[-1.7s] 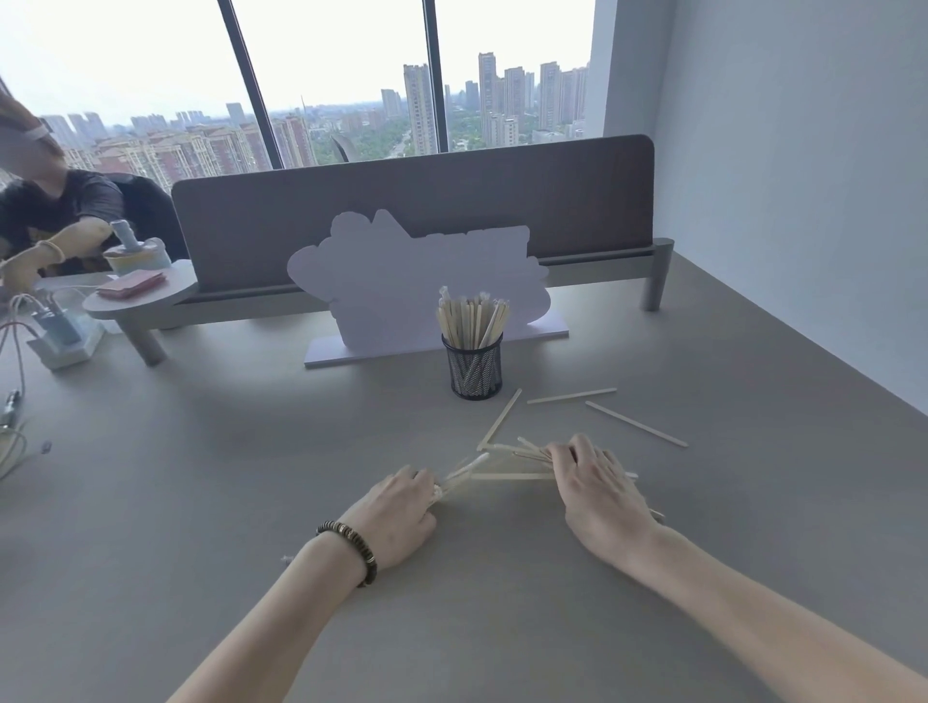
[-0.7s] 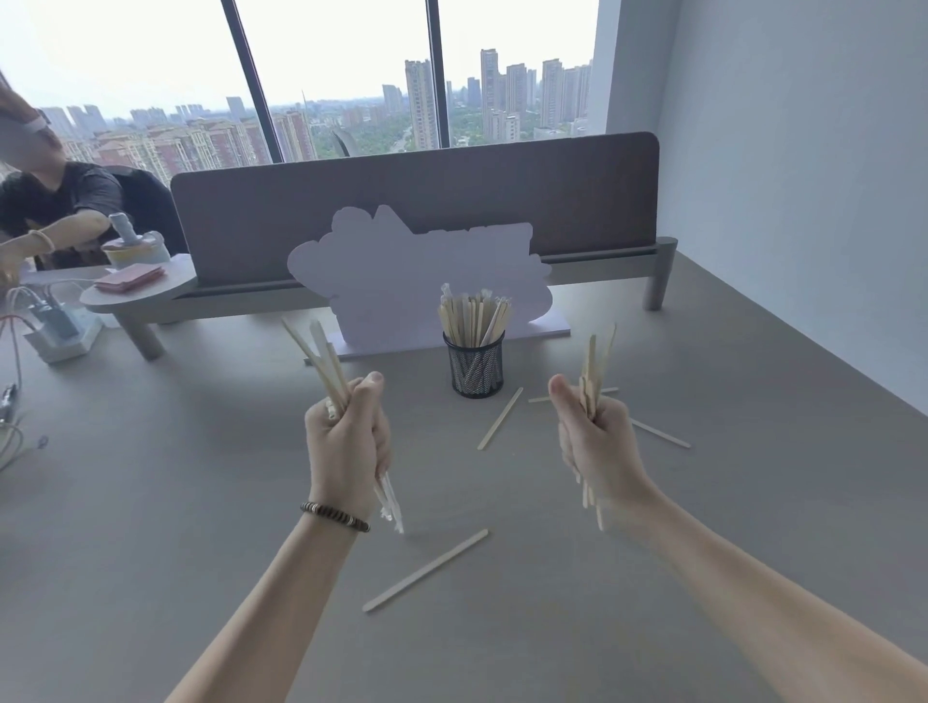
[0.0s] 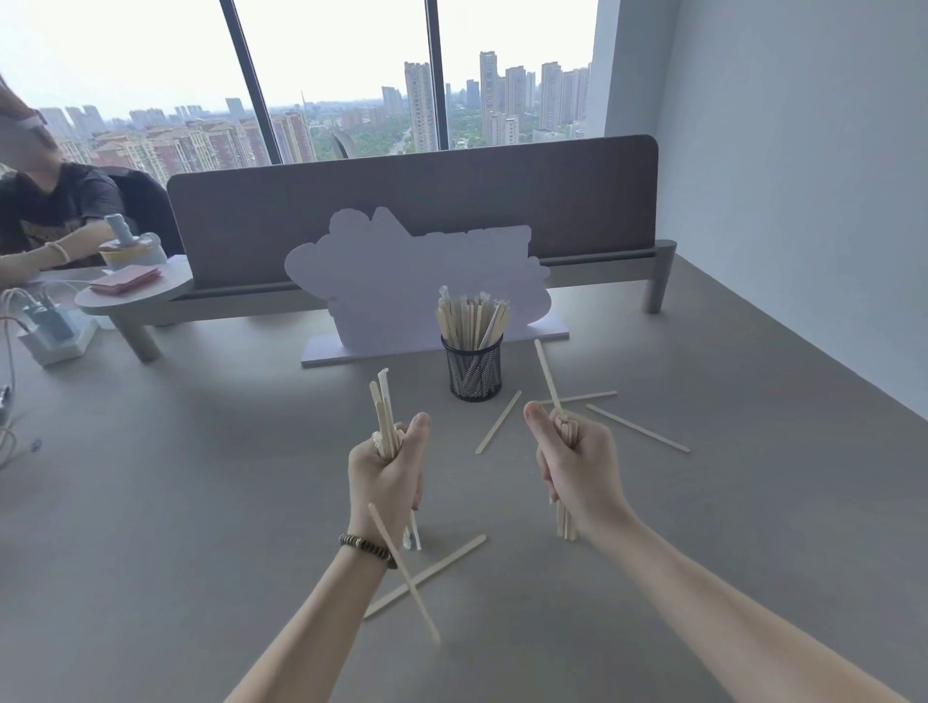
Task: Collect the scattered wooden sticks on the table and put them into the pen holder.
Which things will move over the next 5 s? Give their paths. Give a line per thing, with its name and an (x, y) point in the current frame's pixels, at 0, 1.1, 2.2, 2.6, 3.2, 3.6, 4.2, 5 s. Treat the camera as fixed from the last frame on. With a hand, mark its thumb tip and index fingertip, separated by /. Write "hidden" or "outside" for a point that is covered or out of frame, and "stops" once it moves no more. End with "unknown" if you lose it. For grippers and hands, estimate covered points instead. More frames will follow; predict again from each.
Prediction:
bunch of wooden and paper-wrapped sticks: (396, 461) (399, 473) (420, 309) (448, 321) (446, 323) (448, 324) (455, 321) hidden
bunch of wooden sticks: (561, 464) (555, 457) (535, 296) (503, 311) (495, 322) (496, 329) (491, 334) hidden
flat wooden stick: (405, 574) (455, 642) stops
left hand: (426, 418)/(406, 474) (429, 415)/(406, 459) (414, 267)/(425, 257) (442, 266)/(456, 282) (418, 262)/(448, 268) (424, 263)/(447, 263) (435, 267)/(453, 265) (449, 295)/(464, 307)
right hand: (531, 408)/(566, 463) (515, 402)/(560, 447) (554, 243)/(525, 246) (505, 248)/(486, 259) (500, 261)/(479, 277) (498, 277)/(477, 286) (486, 293)/(473, 300) (485, 263)/(472, 286)

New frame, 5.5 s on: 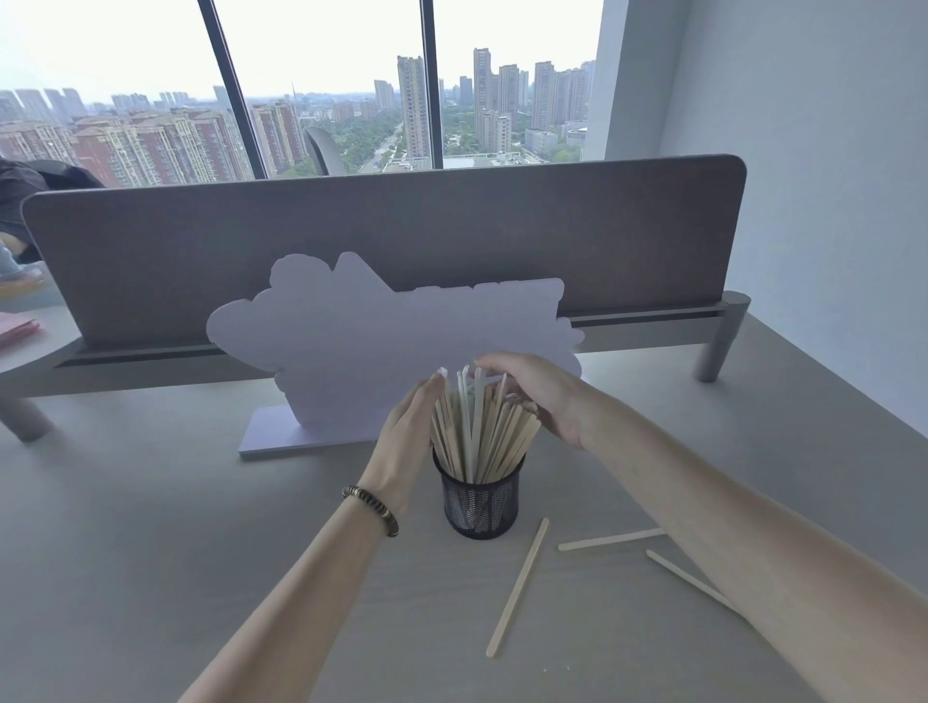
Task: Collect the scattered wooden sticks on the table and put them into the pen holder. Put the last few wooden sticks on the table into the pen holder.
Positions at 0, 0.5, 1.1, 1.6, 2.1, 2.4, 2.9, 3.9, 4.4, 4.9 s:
flat wooden stick: (518, 587) (518, 587) (518, 587) (518, 587) (518, 587) (518, 587) (518, 587) (515, 596) (541, 553) (561, 588)
flat wooden stick: (612, 539) (612, 539) (612, 539) (612, 539) (612, 539) (604, 542) hidden hidden (548, 543) (565, 583)
flat wooden stick: (705, 588) (705, 588) (705, 588) (705, 588) outside outside outside (621, 694) (563, 635) outside
flat wooden stick: hidden hidden hidden outside outside outside outside hidden hidden (389, 590)
flat wooden stick: hidden hidden hidden hidden outside outside outside (459, 693) (411, 515) (394, 584)
left hand: (448, 372)/(467, 378) (450, 379)/(469, 394) (412, 388)/(441, 401) (443, 638)/(421, 650) outside outside outside (396, 651)/(375, 659) (425, 551)/(373, 575) (427, 525)/(377, 588)
right hand: (472, 364)/(467, 392) (479, 356)/(462, 395) (517, 361)/(496, 390) (613, 517)/(614, 509) (697, 614)/(653, 599) (626, 590)/(613, 591) (630, 596)/(608, 581) (533, 591)/(511, 595) (521, 545)/(526, 563) (522, 515)/(567, 585)

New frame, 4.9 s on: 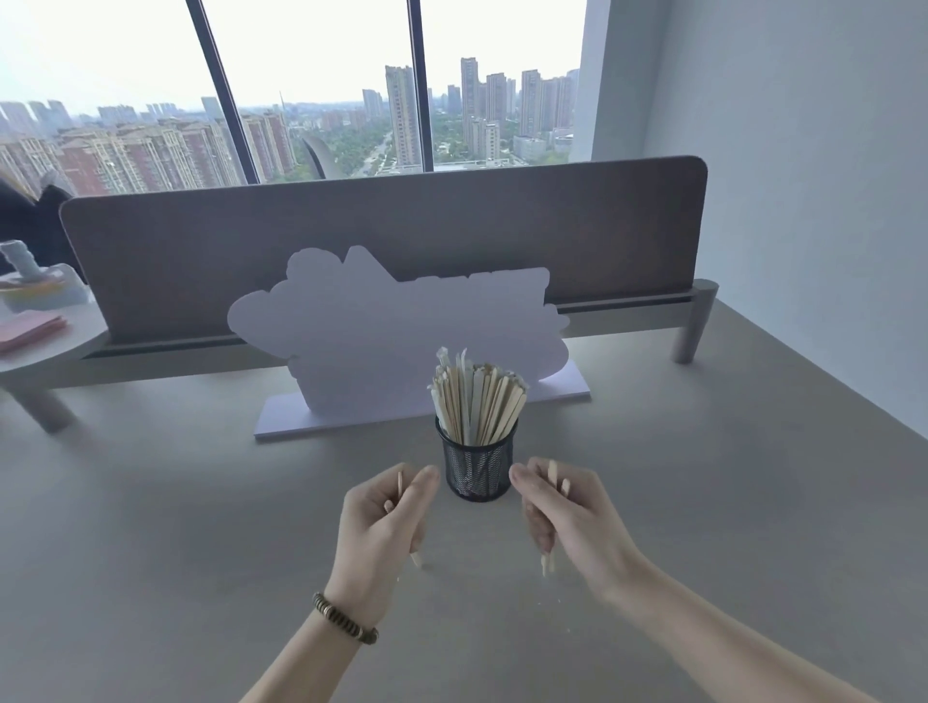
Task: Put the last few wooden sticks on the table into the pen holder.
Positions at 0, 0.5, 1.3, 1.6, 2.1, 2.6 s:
flat wooden stick: (550, 519) (536, 403) hidden hidden hidden hidden
flat wooden stick: (554, 522) (537, 395) hidden hidden hidden hidden
flat wooden stick: (552, 526) (539, 400) hidden hidden hidden hidden
flat wooden stick: (403, 529) (396, 394) hidden hidden hidden hidden
flat wooden stick: (409, 519) (411, 413) hidden hidden hidden hidden
left hand: (435, 472)/(394, 527) (347, 327)/(419, 339) (423, 337)/(450, 324) (442, 338)/(449, 327) (400, 378)/(453, 381) (460, 401)/(513, 409)
right hand: (516, 462)/(555, 519) (581, 300)/(522, 315) (529, 315)/(487, 329) (500, 346)/(483, 353) (525, 332)/(493, 362) (627, 396)/(551, 409)

